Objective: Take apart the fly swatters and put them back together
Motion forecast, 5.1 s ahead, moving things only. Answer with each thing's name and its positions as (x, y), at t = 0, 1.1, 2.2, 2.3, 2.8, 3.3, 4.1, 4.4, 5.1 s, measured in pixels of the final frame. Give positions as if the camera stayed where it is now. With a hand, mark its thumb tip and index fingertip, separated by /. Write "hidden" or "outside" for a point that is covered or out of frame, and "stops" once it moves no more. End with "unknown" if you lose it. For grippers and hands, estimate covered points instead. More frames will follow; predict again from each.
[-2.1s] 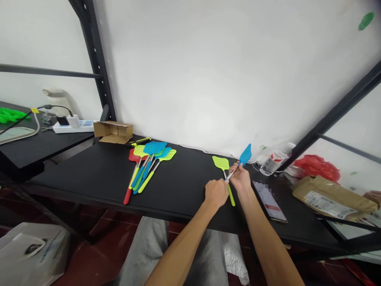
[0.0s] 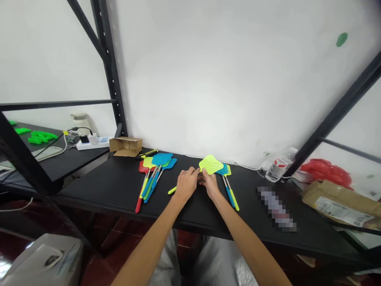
lime green fly swatter: (196, 174) (199, 173) (205, 173) (206, 172) (207, 172) (206, 171) (204, 174) (204, 172) (207, 172)
left hand: (196, 175)/(198, 170) (191, 177)/(191, 175) (195, 178)/(194, 176) (195, 178)/(194, 176) (195, 177)/(194, 175) (190, 175)/(189, 174) (187, 180)/(186, 178) (188, 180)/(188, 177) (185, 177)/(184, 175)
right hand: (202, 169)/(198, 171) (213, 166)/(214, 167) (200, 173)/(198, 175) (201, 172)/(199, 174) (205, 170)/(203, 172) (211, 168)/(208, 169) (216, 168)/(212, 174) (209, 170)/(205, 175) (222, 167)/(214, 171)

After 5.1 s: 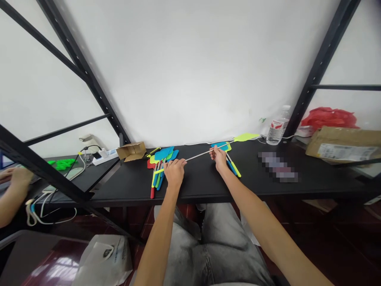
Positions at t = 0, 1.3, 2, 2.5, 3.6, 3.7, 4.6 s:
lime green fly swatter: (207, 153) (205, 152) (199, 156) (201, 155) (205, 155) (204, 154) (200, 157)
left hand: (185, 162)/(185, 161) (178, 162)/(179, 161) (168, 168)/(172, 164) (173, 167)/(176, 163) (188, 165)/(186, 161) stops
right hand: (215, 144)/(211, 150) (218, 143)/(215, 147) (221, 142)/(216, 148) (223, 142)/(217, 148) (216, 144)/(214, 150) (214, 145)/(211, 151) (202, 152)/(197, 156)

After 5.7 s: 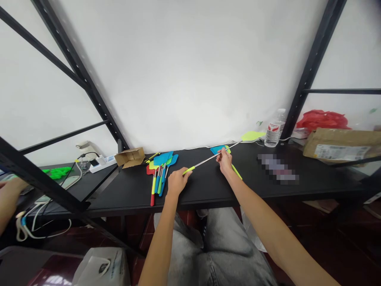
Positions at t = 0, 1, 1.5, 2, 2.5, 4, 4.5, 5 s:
lime green fly swatter: (215, 156) (214, 157) (213, 156) (212, 156) (208, 155) (209, 160) (206, 160) (200, 161)
left hand: (191, 171)/(188, 172) (189, 175)/(186, 181) (188, 175)/(185, 180) stops
right hand: (223, 146)/(219, 153) (218, 149)/(215, 156) (216, 148)/(214, 156) (212, 150)/(208, 157) (202, 157)/(198, 162) (230, 143)/(230, 152) (224, 144)/(222, 151) (207, 152)/(208, 157)

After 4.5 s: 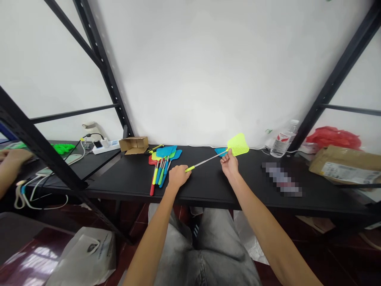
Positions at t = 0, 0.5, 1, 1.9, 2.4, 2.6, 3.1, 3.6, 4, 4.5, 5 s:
lime green fly swatter: (210, 159) (202, 159) (198, 161) (202, 161) (207, 156) (206, 157) (205, 156) (205, 155) (210, 153) (214, 154) (225, 154)
right hand: (232, 146)/(228, 152) (214, 151)/(213, 156) (208, 154)/(207, 157) (193, 166)/(193, 167) (201, 157)/(200, 161) (201, 157)/(201, 161) (202, 158)/(201, 158) (198, 164)/(198, 161) (205, 157)/(205, 158) (213, 152)/(210, 156) (228, 156)/(224, 154)

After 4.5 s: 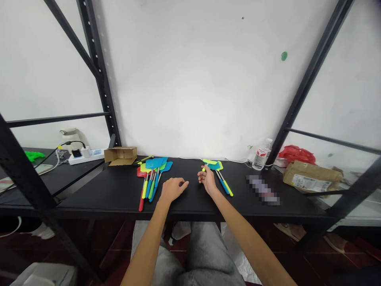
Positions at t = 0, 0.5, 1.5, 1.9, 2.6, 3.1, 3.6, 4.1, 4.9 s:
lime green fly swatter: (207, 166) (217, 167) (219, 173) stops
blue fly swatter: (153, 175) (153, 175) (153, 175) (155, 175) (192, 172) (196, 173) stops
left hand: (188, 182)/(184, 187) (187, 182)/(184, 187) (174, 177)/(173, 178) (168, 181)/(169, 177) (185, 180)/(186, 175) (187, 181)/(187, 180) stops
right hand: (205, 165)/(202, 168) (218, 169)/(214, 167) (190, 179)/(188, 181) (191, 178)/(188, 181) (192, 173)/(189, 175) (197, 170)/(194, 172) (198, 169)/(195, 173) (198, 169)/(195, 172) (195, 172)/(192, 174)

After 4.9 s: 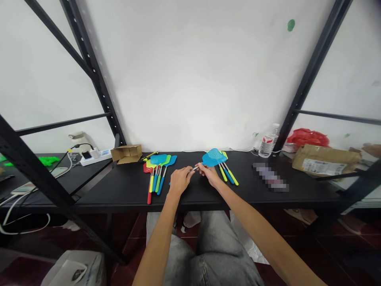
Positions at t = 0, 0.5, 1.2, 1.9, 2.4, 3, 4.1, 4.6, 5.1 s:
blue fly swatter: (200, 166) (200, 165) (200, 164) (205, 164) (206, 164) (206, 163) (213, 160) stops
left hand: (193, 172)/(193, 170) (189, 169)/(188, 171) (183, 168)/(184, 168) (194, 173)/(193, 171) stops
right hand: (199, 164)/(196, 167) (205, 158)/(203, 162) (214, 154)/(211, 159) (198, 166)/(195, 168) (198, 166)/(197, 168) (202, 162)/(201, 164) (204, 161)/(201, 164) (198, 166)/(196, 171) (201, 162)/(199, 167)

